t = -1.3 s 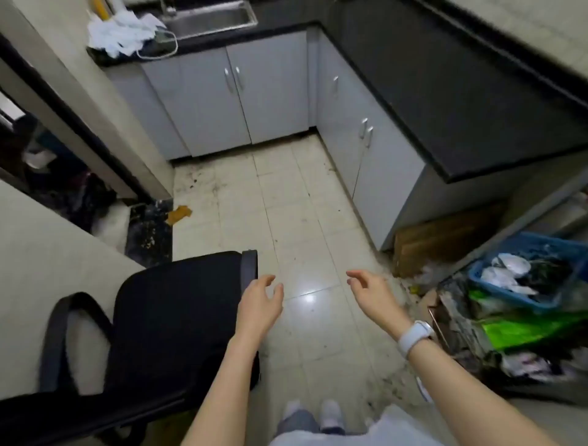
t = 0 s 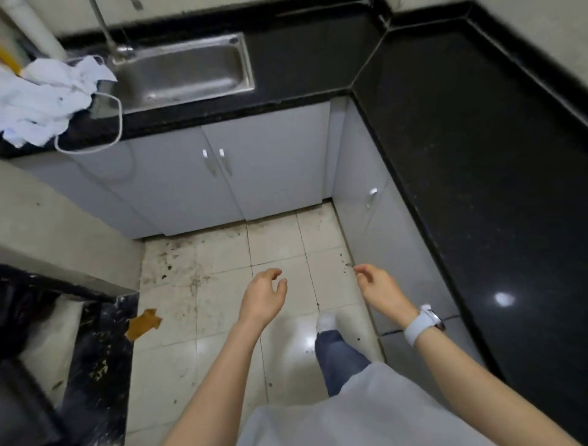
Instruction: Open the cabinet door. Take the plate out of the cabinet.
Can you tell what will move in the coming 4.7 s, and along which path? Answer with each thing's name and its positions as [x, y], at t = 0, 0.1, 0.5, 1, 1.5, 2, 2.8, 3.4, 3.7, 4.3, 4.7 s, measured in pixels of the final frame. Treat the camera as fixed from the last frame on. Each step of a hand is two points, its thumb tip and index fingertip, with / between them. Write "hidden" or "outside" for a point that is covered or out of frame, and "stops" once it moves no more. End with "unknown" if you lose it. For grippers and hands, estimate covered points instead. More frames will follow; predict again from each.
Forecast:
gray cabinet door: [354, 184] [354, 184] [354, 184] [354, 184] [354, 184] [336, 171] [308, 147] [294, 165] stops
white plate with red floral rim: hidden hidden hidden hidden hidden [382, 171] [382, 171] [382, 171] [383, 169] [326, 174] [315, 163]
left hand: [283, 276]/[280, 268] [286, 249]/[283, 243] [297, 161]/[297, 160] [343, 158]/[348, 161] [362, 203]/[375, 200] [305, 171]/[313, 173] [294, 149]/[308, 140] [349, 191]/[364, 182] [344, 192]/[363, 183] [317, 177]/[319, 179] [328, 171]/[329, 174]
right hand: [360, 274]/[353, 267] [357, 247]/[352, 243] [347, 177]/[346, 175] [362, 190]/[371, 202] [373, 207]/[393, 213] [307, 190]/[317, 180] [310, 186]/[311, 182] [375, 197]/[378, 199] [380, 192]/[382, 186] [314, 206]/[317, 203] [305, 203]/[311, 207]

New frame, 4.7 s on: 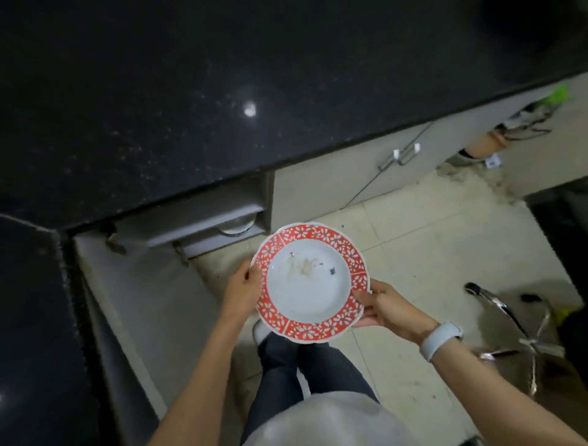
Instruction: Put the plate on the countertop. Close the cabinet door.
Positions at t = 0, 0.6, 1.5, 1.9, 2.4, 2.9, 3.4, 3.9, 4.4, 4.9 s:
white plate with red floral rim: [311, 282] [579, 225] outside outside outside outside outside outside hidden hidden
left hand: [260, 263]/[272, 260] [470, 185]/[464, 186] outside/[583, 4] outside outside outside outside [491, 42]/[472, 40] [497, 232]/[471, 238] [437, 428]/[409, 434]
right hand: [346, 290]/[341, 281] [563, 250]/[566, 249] outside outside outside outside outside [521, 19]/[508, 22] [497, 174]/[482, 187] [413, 317]/[399, 327]

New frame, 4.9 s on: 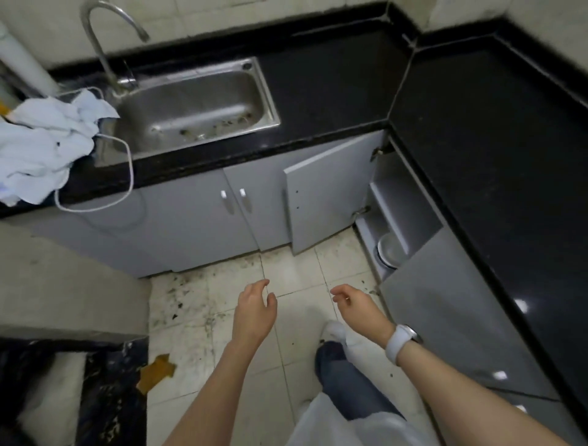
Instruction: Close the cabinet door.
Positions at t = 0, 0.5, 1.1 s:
gray cabinet door: [329, 191] [332, 177] [354, 191]
left hand: [271, 295]/[267, 281] [264, 194]/[262, 185] [313, 160]/[321, 147]
right hand: [342, 300]/[331, 295] [313, 171]/[308, 157] [333, 190]/[334, 192]

